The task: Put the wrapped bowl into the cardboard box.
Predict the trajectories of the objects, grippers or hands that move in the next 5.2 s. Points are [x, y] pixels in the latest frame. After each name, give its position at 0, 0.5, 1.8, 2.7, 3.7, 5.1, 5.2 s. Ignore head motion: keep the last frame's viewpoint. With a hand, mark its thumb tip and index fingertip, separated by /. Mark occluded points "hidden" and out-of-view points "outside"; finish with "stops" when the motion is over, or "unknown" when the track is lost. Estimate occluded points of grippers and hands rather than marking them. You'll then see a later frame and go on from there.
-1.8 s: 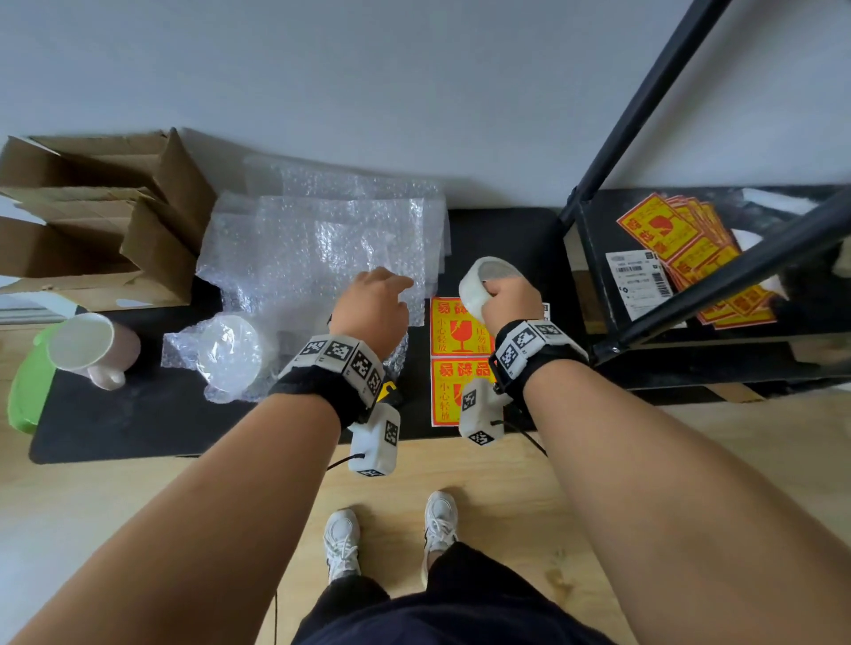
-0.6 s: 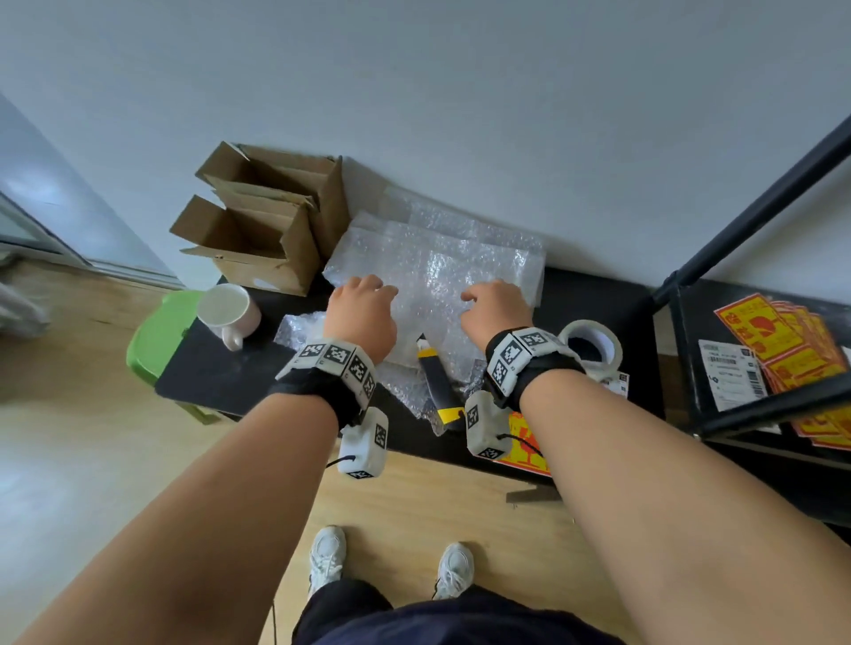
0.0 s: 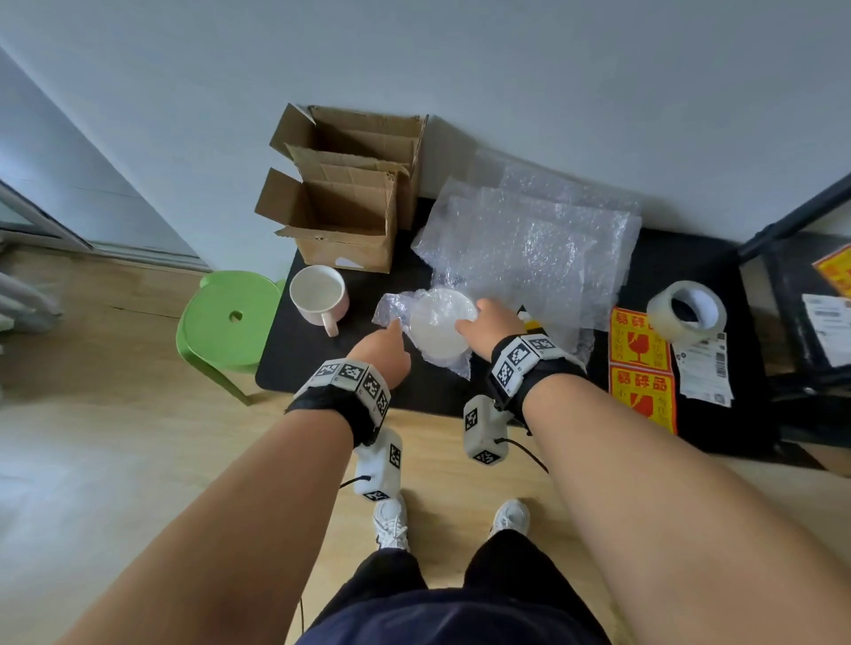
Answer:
bubble-wrapped white bowl: [439, 323] [440, 322] [401, 127] [414, 109] [528, 242] [418, 332] [418, 337]
larger cardboard box: [362, 149] [362, 149] [346, 152] [355, 132] [454, 280] [439, 318] [440, 323]
left hand: [401, 351]/[394, 320] [408, 333]/[414, 321] [274, 123]/[293, 116] [268, 95]/[300, 87] [374, 250]/[394, 258] [362, 327]/[368, 262] [365, 328]/[369, 263]
right hand: [458, 323]/[474, 316] [465, 317]/[471, 315] [424, 111]/[423, 131] [445, 98]/[444, 110] [580, 233]/[572, 260] [440, 316]/[428, 304] [446, 321]/[437, 305]

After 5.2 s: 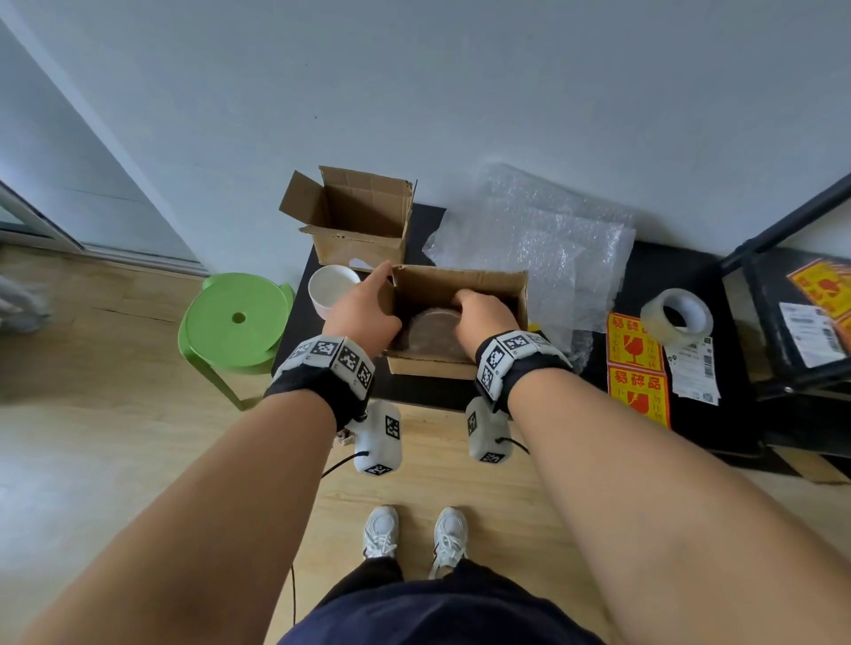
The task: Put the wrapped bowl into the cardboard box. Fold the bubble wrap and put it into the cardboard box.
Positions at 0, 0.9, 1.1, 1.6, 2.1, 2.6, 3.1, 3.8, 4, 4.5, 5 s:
bubble-wrapped white bowl: [433, 334] [422, 316] stops
larger cardboard box: [452, 322] [427, 345] [418, 341] [421, 311] [425, 304] stops
yellow and black utility knife: [609, 384] [609, 384] [609, 384] [609, 384] [609, 384] [609, 384] [589, 340] [676, 332] [688, 359] [674, 364] [663, 369]
bubble wrap sheet: [516, 253] [516, 253] [516, 253] [516, 253] [516, 253] [516, 253] [516, 253] [516, 253] [516, 253] [524, 267] [545, 256]
left hand: [389, 321]/[392, 261] [357, 322]/[342, 298] [348, 317]/[342, 291] [357, 303]/[352, 278] [439, 325]/[419, 249] [527, 285]/[542, 244] [534, 324]/[525, 292] [546, 343]/[543, 313] [556, 346]/[556, 314] [538, 356]/[535, 321] [544, 301]/[552, 265]
right hand: [462, 318]/[452, 303] [497, 304]/[497, 304] [490, 312]/[490, 309] [490, 285]/[496, 261] [509, 268]/[510, 268] [595, 340]/[594, 334] [544, 379]/[556, 359] [631, 349]/[640, 351] [651, 370]/[669, 379] [603, 312]/[599, 308] [624, 281]/[621, 285]

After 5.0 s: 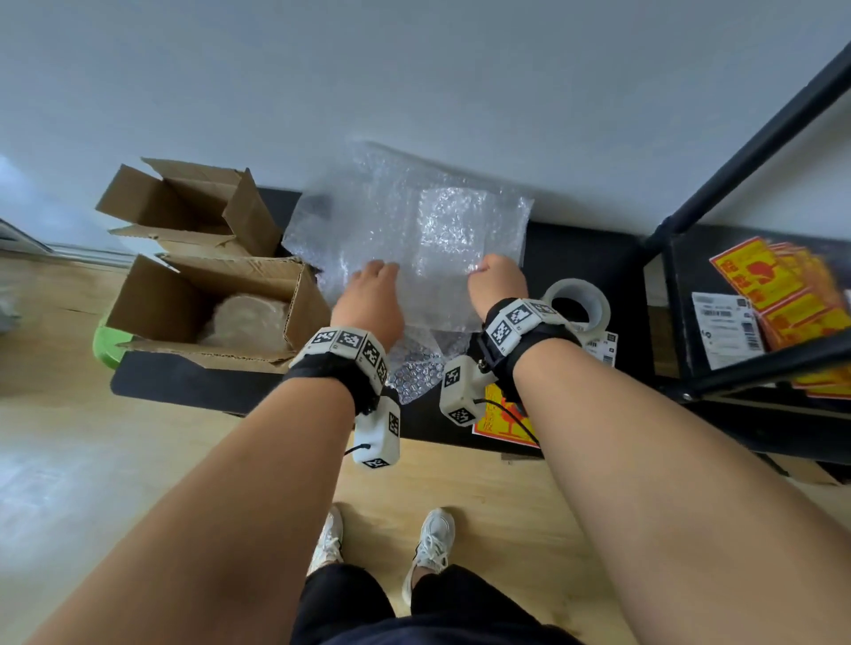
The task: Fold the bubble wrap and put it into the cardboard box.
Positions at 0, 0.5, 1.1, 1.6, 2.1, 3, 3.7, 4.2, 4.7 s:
bubble wrap sheet: [412, 246] [473, 244] [434, 227] [417, 260] [436, 277] [344, 257] [171, 305] [183, 312] [194, 317]
left hand: [380, 301]/[396, 259] [418, 205]/[420, 199] [346, 166]/[352, 168] [323, 216]/[335, 210] [417, 264]/[406, 236] [301, 188]/[283, 172] [130, 295]/[129, 299] [159, 312]/[152, 248] [184, 312]/[203, 284]
right hand: [484, 275]/[477, 279] [575, 191]/[551, 187] [517, 212]/[516, 213] [516, 232]/[498, 215] [481, 204]/[472, 190] [384, 229]/[389, 218] [239, 254]/[233, 262] [256, 296]/[238, 286] [243, 324]/[257, 314]

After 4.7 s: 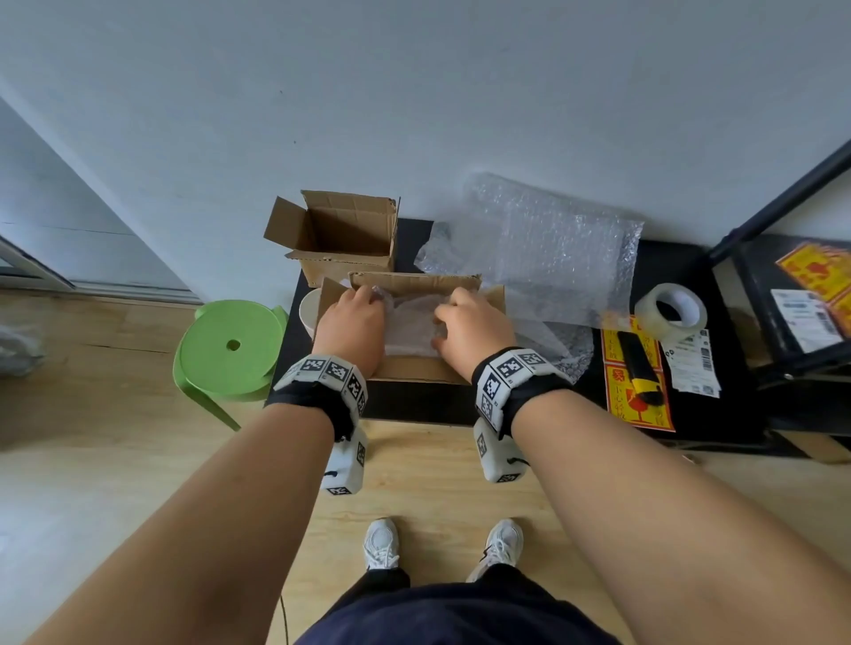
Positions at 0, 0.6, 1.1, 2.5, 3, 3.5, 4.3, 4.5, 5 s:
bubble wrap sheet: [556, 253] [556, 253] [556, 253] [556, 253] [556, 253] [556, 253] [537, 248] [541, 228] [546, 158]
left hand: [374, 325]/[382, 300] [381, 327]/[385, 307] [387, 323]/[388, 308] [401, 379]/[390, 297] [406, 383]/[392, 297] [525, 274]/[519, 242] [537, 276]/[529, 252] [535, 257]/[519, 223] [511, 182]/[471, 160]
right hand: [433, 333]/[440, 324] [437, 331]/[435, 309] [440, 338]/[432, 302] [448, 377]/[432, 291] [446, 358]/[446, 286] [585, 280]/[574, 259] [594, 229]/[580, 231] [612, 205]/[614, 212] [645, 159]/[643, 162]

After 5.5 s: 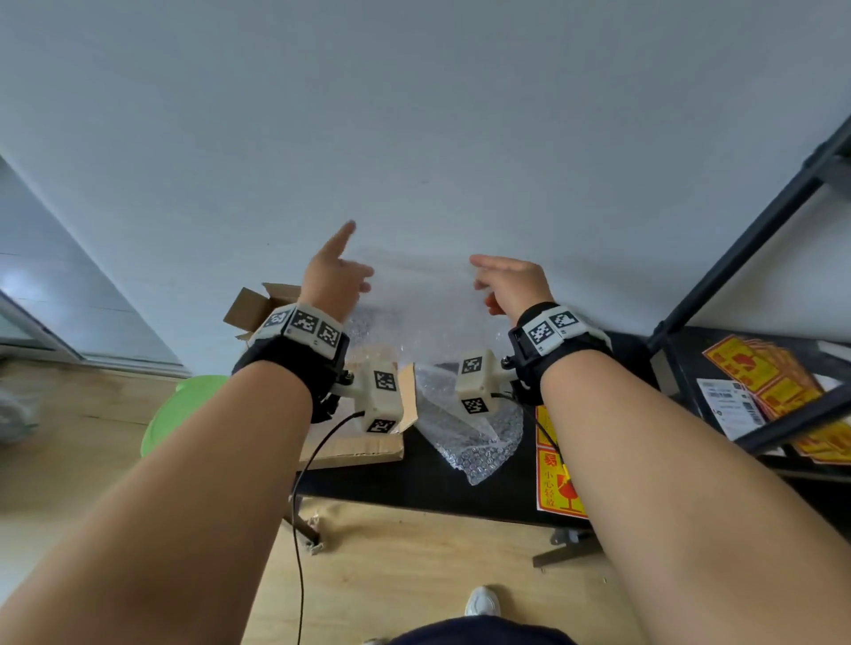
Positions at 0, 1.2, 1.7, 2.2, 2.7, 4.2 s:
bubble wrap sheet: [419, 303] [327, 405] [327, 407] [332, 409] [327, 409] [384, 416]
left hand: [359, 274]/[349, 226] [278, 419]/[288, 382] [296, 420]/[299, 398] [312, 404]/[311, 402] [300, 413]/[307, 400] [398, 336]/[407, 321]
right hand: [484, 279]/[476, 255] [388, 390]/[373, 369] [374, 399]/[369, 388] [379, 406]/[373, 388] [367, 419]/[354, 384] [499, 363]/[491, 355]

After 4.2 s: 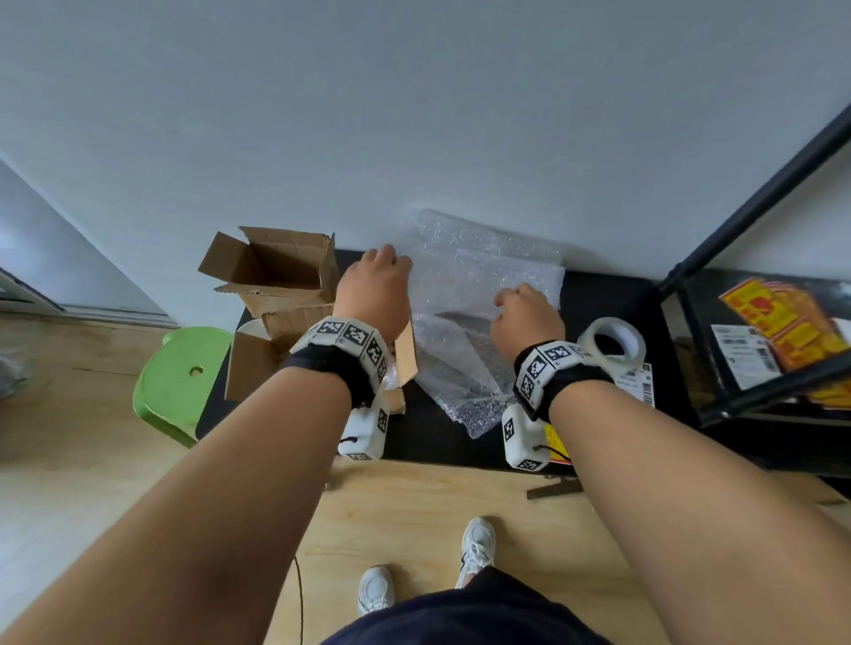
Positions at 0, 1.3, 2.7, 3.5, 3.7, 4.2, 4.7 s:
bubble wrap sheet: [459, 372] [506, 336] [507, 226] [473, 242] [472, 250] [464, 260] [466, 217]
left hand: [396, 286]/[405, 268] [489, 355]/[496, 342] [427, 208]/[421, 220] [412, 220]/[416, 220] [392, 235]/[398, 227] [395, 254]/[402, 239] [383, 235]/[399, 230]
right hand: [507, 314]/[498, 304] [538, 308]/[534, 320] [569, 220]/[551, 246] [501, 253]/[526, 220] [530, 263]/[541, 211] [519, 248]/[511, 240] [519, 257]/[523, 237]

